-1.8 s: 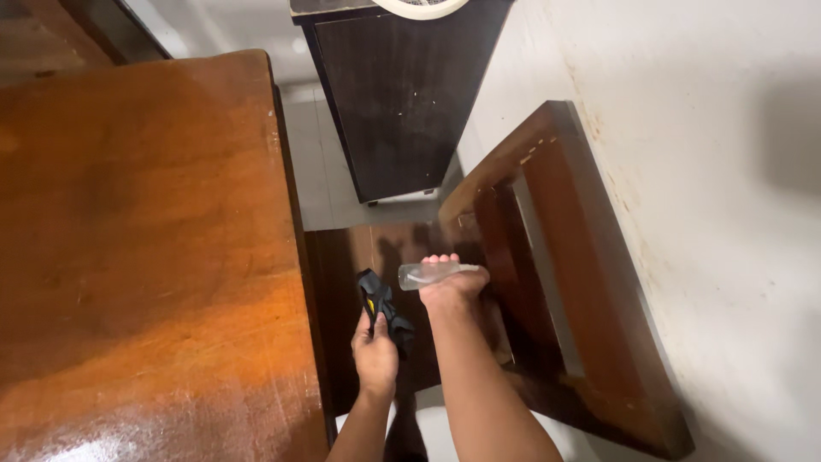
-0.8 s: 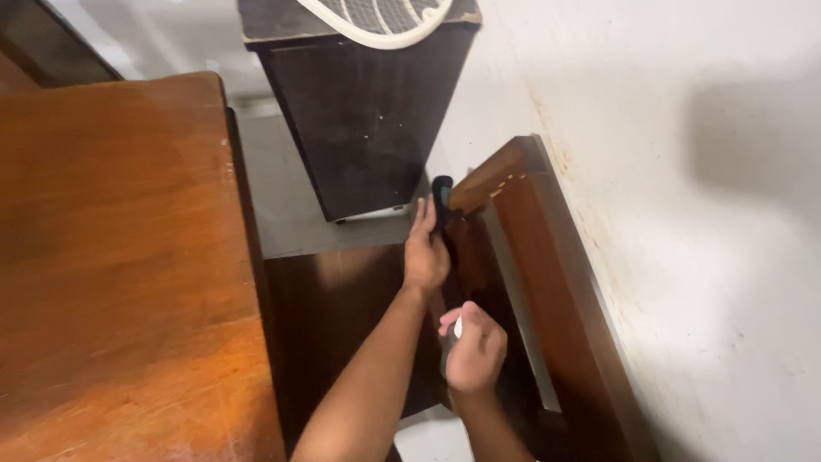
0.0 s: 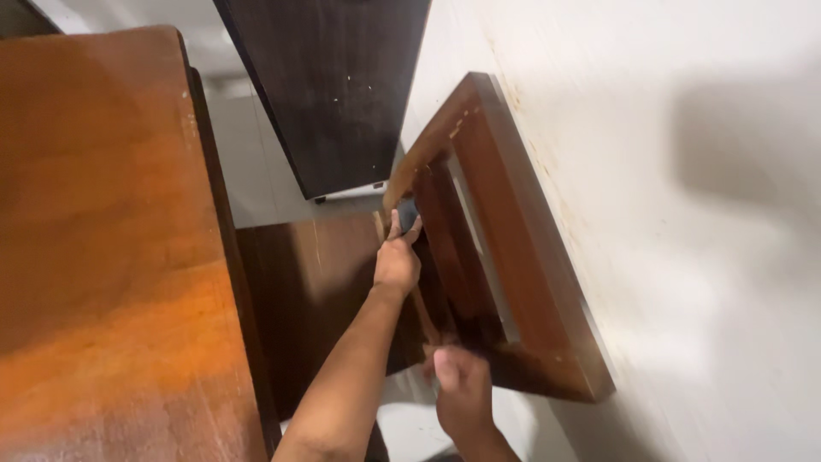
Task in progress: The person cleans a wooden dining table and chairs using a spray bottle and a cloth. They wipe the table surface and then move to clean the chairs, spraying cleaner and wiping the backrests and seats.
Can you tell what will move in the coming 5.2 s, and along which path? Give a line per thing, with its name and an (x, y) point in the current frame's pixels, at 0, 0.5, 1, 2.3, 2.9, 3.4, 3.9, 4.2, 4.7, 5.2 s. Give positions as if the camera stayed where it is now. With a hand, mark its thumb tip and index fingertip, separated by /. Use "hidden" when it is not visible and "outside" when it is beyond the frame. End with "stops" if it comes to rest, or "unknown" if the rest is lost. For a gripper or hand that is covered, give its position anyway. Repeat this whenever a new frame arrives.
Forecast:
dark gray cleaning cloth: (407, 213) (430, 299) (442, 343) outside hidden hidden hidden hidden hidden hidden
left hand: (402, 258)/(422, 216) (422, 342)/(445, 300) (434, 376)/(446, 341) outside unknown
right hand: (440, 354)/(430, 376) (479, 437)/(467, 460) (506, 459)/outside outside outside unknown

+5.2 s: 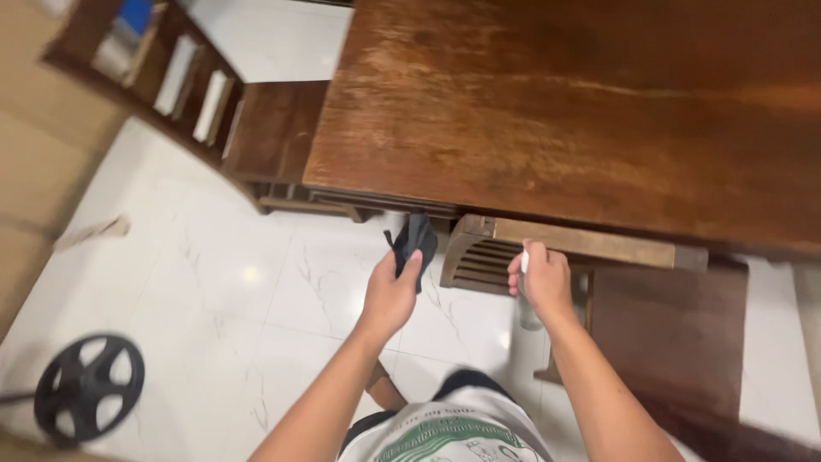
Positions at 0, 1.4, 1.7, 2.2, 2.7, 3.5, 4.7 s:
dark gray cleaning cloth: (414, 248) (534, 143) (548, 154) (589, 161) (661, 182) (654, 234) (512, 203)
small clear spray bottle: (529, 294) (523, 251) (534, 248) (576, 249) (637, 264) (604, 298) (506, 261)
left hand: (418, 253)/(420, 256) (525, 140)/(523, 152) (540, 150)/(524, 162) (578, 158)/(567, 170) (646, 186)/(647, 190) (620, 224)/(662, 242) (479, 206)/(521, 207)
right hand: (533, 239)/(516, 270) (574, 241)/(543, 236) (585, 240)/(554, 238) (638, 240)/(603, 238) (709, 257)/(666, 254) (673, 306)/(634, 293) (558, 264)/(530, 254)

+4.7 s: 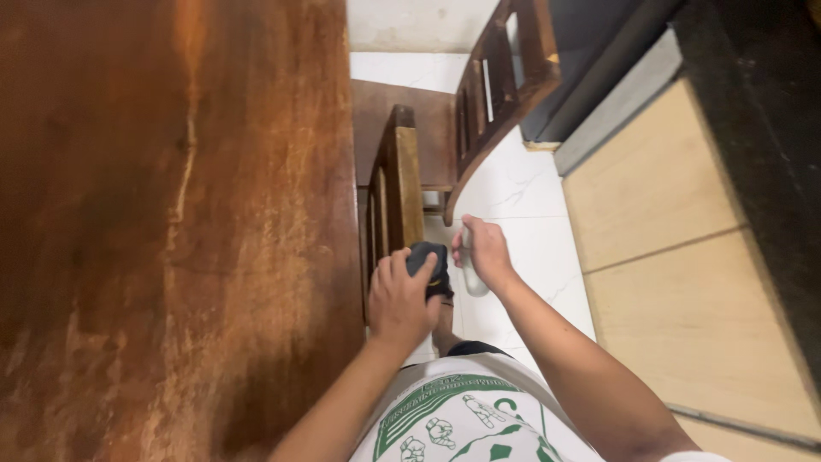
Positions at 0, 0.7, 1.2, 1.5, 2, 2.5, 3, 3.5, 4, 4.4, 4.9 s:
dark gray cleaning cloth: (427, 266) (433, 191) (426, 99) (424, 103) (411, 151) (358, 229) (269, 254) (316, 259) (355, 285) (367, 278) (411, 226)
small clear spray bottle: (472, 263) (466, 209) (477, 158) (478, 154) (465, 204) (472, 263) (486, 266) (477, 271) (478, 312) hidden hidden
left hand: (434, 299)/(432, 256) (418, 205)/(430, 159) (416, 105)/(420, 73) (415, 107)/(422, 84) (409, 199)/(428, 167) (339, 241)/(339, 211) (253, 255)/(260, 242) (291, 259)/(309, 258) (334, 285)/(349, 270) (373, 303)/(379, 297) (429, 255)/(423, 209)
right hand: (469, 217)/(459, 242) (465, 163)/(454, 189) (475, 115)/(464, 142) (477, 109)/(466, 136) (464, 155)/(452, 185) (467, 214)/(458, 243) (485, 219)/(472, 240) (469, 229)/(456, 242) (439, 269)/(450, 298) (451, 286)/(459, 311) (472, 210)/(469, 236)

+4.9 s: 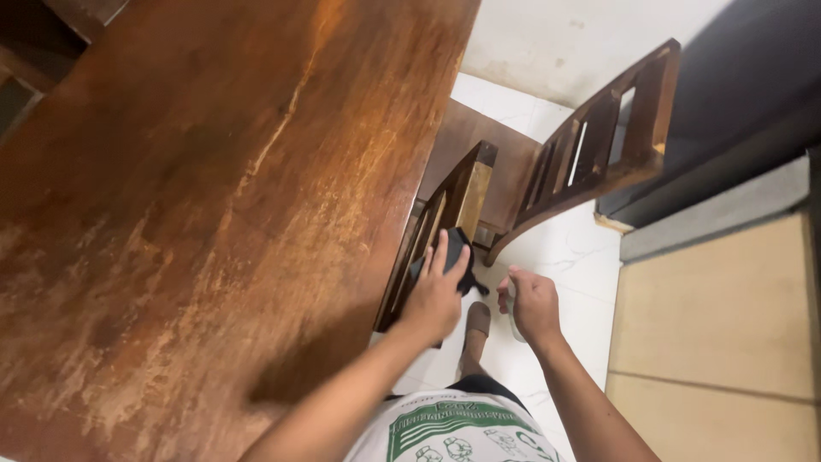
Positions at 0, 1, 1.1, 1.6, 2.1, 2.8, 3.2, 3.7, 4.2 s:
dark gray cleaning cloth: (449, 259) (415, 180) (415, 176) (399, 172) (375, 242) (409, 287) (444, 203) (443, 206) (360, 370)
small clear spray bottle: hidden (499, 119) (494, 121) (472, 123) (448, 156) (428, 198) (453, 109) (447, 131) (411, 246)
left hand: (455, 295)/(467, 248) (400, 165)/(415, 170) (401, 158)/(417, 163) (384, 160)/(395, 169) (365, 234)/(366, 240) (424, 278)/(420, 287) (475, 144)/(463, 159) (457, 211)/(465, 222) (348, 385)/(356, 368)
right hand: (515, 268)/(501, 292) (462, 120)/(492, 129) (458, 125)/(487, 131) (443, 140)/(464, 140) (428, 179)/(451, 168) (403, 228)/(425, 219) (418, 112)/(440, 124) (416, 145)/(440, 148) (382, 276)/(404, 266)

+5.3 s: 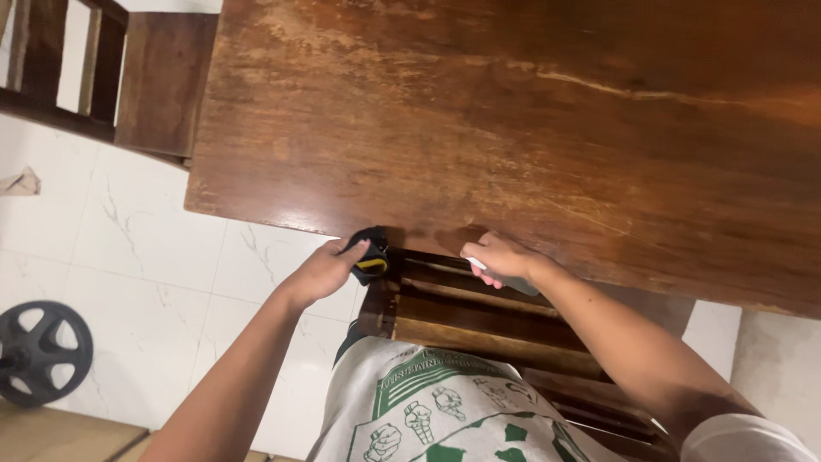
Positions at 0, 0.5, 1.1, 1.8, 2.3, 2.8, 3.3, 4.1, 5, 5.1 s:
dark gray cleaning cloth: (369, 255) (388, 258) (565, 290) (542, 284) (527, 291) (496, 288) (406, 265) (376, 258) (343, 371) (344, 379)
small clear spray bottle: (505, 276) (593, 300) (679, 332) (644, 329) (640, 328) (613, 307) (511, 281) (427, 270) outside outside
left hand: (365, 242)/(369, 257) (441, 280)/(425, 270) (593, 316)/(572, 295) (580, 315)/(566, 300) (506, 313)/(528, 319) (488, 307)/(496, 284) (402, 266)/(392, 266) (375, 250)/(388, 255) (336, 351)/(359, 343) (325, 368)/(350, 361)
right hand: (463, 251)/(481, 273) (552, 262)/(562, 288) (659, 281)/(651, 311) (619, 280)/(614, 307) (615, 282)/(611, 309) (581, 264)/(582, 293) (468, 257)/(487, 281) (382, 236)/(402, 263) (493, 417)/(463, 435) (476, 434)/(445, 449)

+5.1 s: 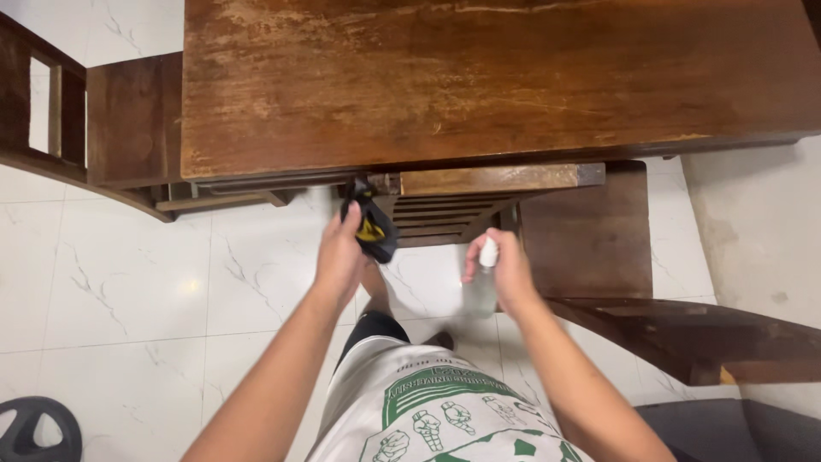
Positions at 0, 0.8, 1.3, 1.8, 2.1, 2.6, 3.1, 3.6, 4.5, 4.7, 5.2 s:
dark gray cleaning cloth: (371, 223) (347, 267) (327, 229) (376, 242) (484, 218) (542, 238) (556, 287) (562, 257) (438, 181) (464, 171) (497, 173)
small clear spray bottle: (485, 276) (402, 262) (400, 247) (476, 246) (544, 242) (596, 254) (559, 233) (569, 206) (419, 138) stops
left hand: (352, 208)/(372, 211) (338, 240)/(357, 251) (317, 199)/(337, 212) (369, 215)/(385, 230) (483, 223)/(488, 233) (546, 215)/(547, 218) (578, 277)/(570, 227) (580, 241)/(578, 216) (421, 153)/(439, 160) (419, 158)/(440, 159) (418, 150)/(439, 150)
right hand: (495, 231)/(474, 256) (434, 226)/(408, 240) (446, 226)/(407, 234) (524, 226)/(487, 231) (591, 216)/(554, 226) (618, 209)/(586, 211) (576, 221)/(551, 218) (598, 238)/(565, 231) (412, 177)/(442, 171) (460, 171)/(490, 168) (493, 169)/(518, 165)

